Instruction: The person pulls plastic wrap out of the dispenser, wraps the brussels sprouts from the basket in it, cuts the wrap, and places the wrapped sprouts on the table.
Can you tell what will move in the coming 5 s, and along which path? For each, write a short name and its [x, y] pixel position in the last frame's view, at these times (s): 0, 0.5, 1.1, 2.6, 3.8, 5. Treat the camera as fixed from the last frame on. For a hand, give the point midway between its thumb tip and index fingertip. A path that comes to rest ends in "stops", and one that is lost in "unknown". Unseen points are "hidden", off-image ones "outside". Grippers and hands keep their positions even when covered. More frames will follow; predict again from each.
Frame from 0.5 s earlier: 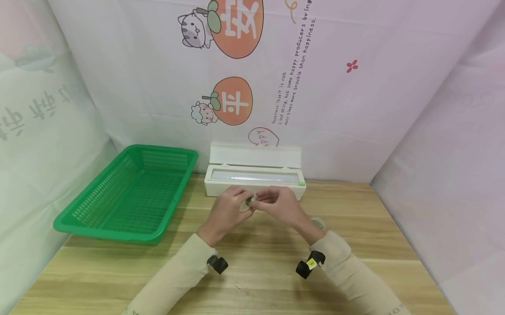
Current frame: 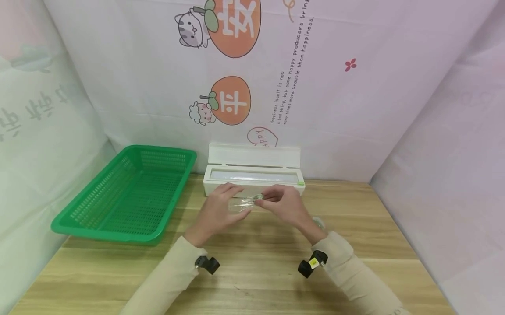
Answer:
brussels sprout in clear plastic wrap: [256, 199] [271, 196] [273, 196] [271, 198] [259, 202] [251, 200]
left hand: [253, 200] [238, 205] [241, 209] [239, 199] [262, 197] [256, 201]
right hand: [263, 199] [278, 196] [280, 196] [278, 198] [267, 201] [275, 196]

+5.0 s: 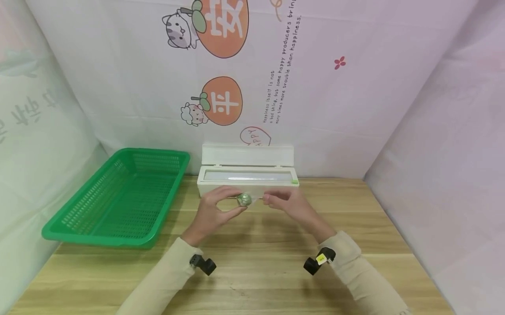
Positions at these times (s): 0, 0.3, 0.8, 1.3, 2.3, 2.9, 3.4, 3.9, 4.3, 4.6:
brussels sprout in clear plastic wrap: [245, 199] [243, 200] [240, 204] [241, 203] [245, 201] [251, 200] [252, 199] [252, 206] [255, 206] [270, 206]
left hand: [250, 201] [247, 202] [245, 205] [245, 203] [250, 201] [255, 202] [255, 201] [259, 206] [263, 207] [277, 208]
right hand: [269, 195] [265, 197] [262, 197] [255, 200] [252, 197] [250, 203] [252, 199] [252, 206] [262, 207] [276, 209]

